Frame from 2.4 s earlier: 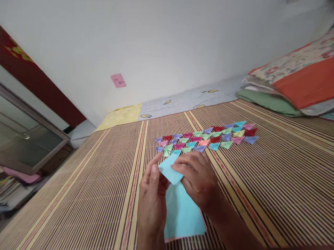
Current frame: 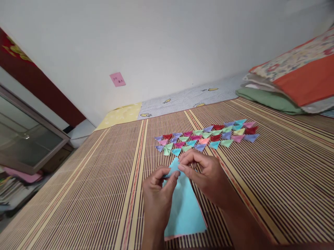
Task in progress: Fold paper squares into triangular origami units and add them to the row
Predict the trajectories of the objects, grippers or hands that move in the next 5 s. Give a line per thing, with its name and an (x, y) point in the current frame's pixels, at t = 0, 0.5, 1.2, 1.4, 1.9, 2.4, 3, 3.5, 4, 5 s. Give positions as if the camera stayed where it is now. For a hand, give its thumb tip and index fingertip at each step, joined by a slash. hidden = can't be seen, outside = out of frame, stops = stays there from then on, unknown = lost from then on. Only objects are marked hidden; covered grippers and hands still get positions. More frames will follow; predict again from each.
light blue origami paper square: (174, 167) (175, 168) (175, 167) (174, 167) (173, 167) (174, 167) (176, 166) (184, 167) (176, 175) (168, 168)
left hand: (179, 171)/(179, 177) (180, 172)/(180, 179) (179, 171)/(175, 179) (178, 171)/(174, 180) (177, 171)/(170, 178) (178, 170)/(169, 177) (171, 166)/(164, 162) (178, 170)/(175, 167) (186, 174)/(182, 184) (173, 171)/(172, 173)
right hand: (181, 166)/(183, 171) (181, 166)/(184, 169) (180, 165)/(184, 171) (180, 166)/(183, 172) (180, 164)/(183, 171) (180, 165)/(184, 171) (182, 160)/(186, 164) (187, 160)/(193, 164) (181, 170)/(182, 166) (174, 169)/(176, 173)

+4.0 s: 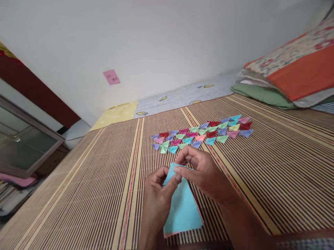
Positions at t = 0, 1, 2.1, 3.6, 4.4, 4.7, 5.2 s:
light blue origami paper square: (171, 173) (163, 167) (173, 167) (172, 170) (176, 176) (173, 173) (170, 169)
left hand: (181, 172)/(178, 182) (168, 169)/(168, 171) (172, 166)/(171, 171) (161, 165)/(164, 176) (174, 171)/(171, 178) (173, 170)/(172, 176) (168, 165)/(170, 171)
right hand: (176, 168)/(177, 164) (169, 168)/(171, 172) (173, 163)/(179, 171) (171, 165)/(181, 176) (177, 169)/(189, 178) (174, 167)/(181, 179) (173, 164)/(173, 162)

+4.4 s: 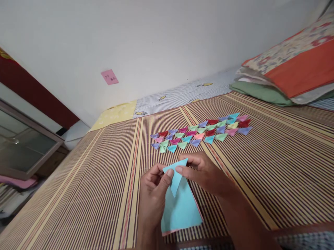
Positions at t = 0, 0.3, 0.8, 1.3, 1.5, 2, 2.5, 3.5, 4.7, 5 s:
light blue origami paper square: (175, 175) (172, 171) (169, 168) (172, 171) (174, 172) (174, 171) (167, 170) (164, 166) stops
left hand: (173, 170)/(171, 177) (172, 168)/(171, 175) (167, 164)/(169, 170) (171, 166)/(173, 171) (173, 166)/(175, 172) (171, 166)/(175, 175) (163, 165)/(166, 174) (161, 164)/(160, 173) (156, 164)/(157, 173) (155, 163)/(158, 175)
right hand: (176, 167)/(188, 176) (173, 165)/(180, 178) (172, 163)/(172, 161) (174, 164)/(175, 167) (173, 164)/(176, 168) (172, 163)/(174, 165) (167, 173)/(175, 181) (177, 155)/(182, 165) (166, 169)/(171, 173) (166, 168)/(171, 172)

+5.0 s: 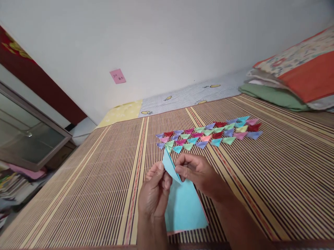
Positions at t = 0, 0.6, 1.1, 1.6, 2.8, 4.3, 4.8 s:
light blue origami paper square: (170, 165) (174, 169) (175, 171) (176, 170) (185, 177) (175, 172) (176, 175)
left hand: (163, 162)/(164, 174) (171, 162)/(175, 166) (173, 163)/(174, 166) (172, 163)/(179, 162) (182, 169)/(181, 170) (167, 163)/(165, 165) (171, 165)/(167, 163)
right hand: (174, 168)/(179, 172) (180, 166)/(170, 168) (181, 160)/(168, 167) (178, 161)/(174, 161) (179, 160)/(180, 167) (178, 159)/(178, 166) (176, 162)/(177, 169)

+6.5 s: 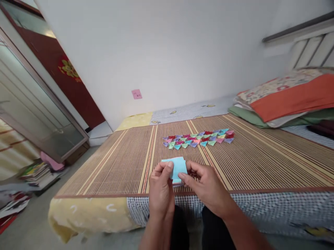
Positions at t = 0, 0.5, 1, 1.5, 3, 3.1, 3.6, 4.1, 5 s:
light blue origami paper square: (178, 171) (200, 200) (203, 204) (196, 197) (188, 188) (189, 188) (183, 186) (182, 190) (182, 193)
left hand: (174, 162)/(172, 169) (194, 199)/(190, 207) (194, 207)/(190, 213) (188, 201)/(185, 207) (175, 187)/(173, 189) (175, 187)/(173, 190) (171, 187)/(167, 187) (170, 184)/(167, 188) (173, 187)/(168, 192)
right hand: (180, 173)/(185, 182) (211, 194)/(212, 202) (222, 201)/(222, 213) (211, 190)/(212, 197) (199, 187)/(203, 199) (199, 186)/(203, 196) (195, 187)/(201, 198) (195, 189)/(192, 184) (185, 194)/(190, 191)

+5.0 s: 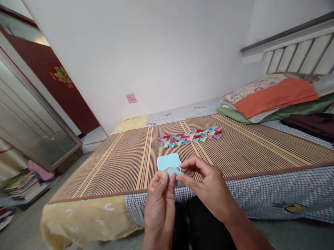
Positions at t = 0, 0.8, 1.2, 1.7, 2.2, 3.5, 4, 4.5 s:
left hand: (167, 171)/(163, 175) (164, 173)/(162, 166) (164, 173)/(162, 170) (162, 172)/(161, 171) (164, 173)/(163, 170) (170, 170)/(168, 174) (170, 170)/(169, 176) (166, 172)/(165, 170)
right hand: (177, 174)/(181, 171) (182, 173)/(183, 173) (183, 170)/(186, 172) (180, 169)/(181, 174) (179, 171)/(179, 177) (183, 170)/(180, 172) (179, 169)/(180, 180) (179, 177)/(188, 188)

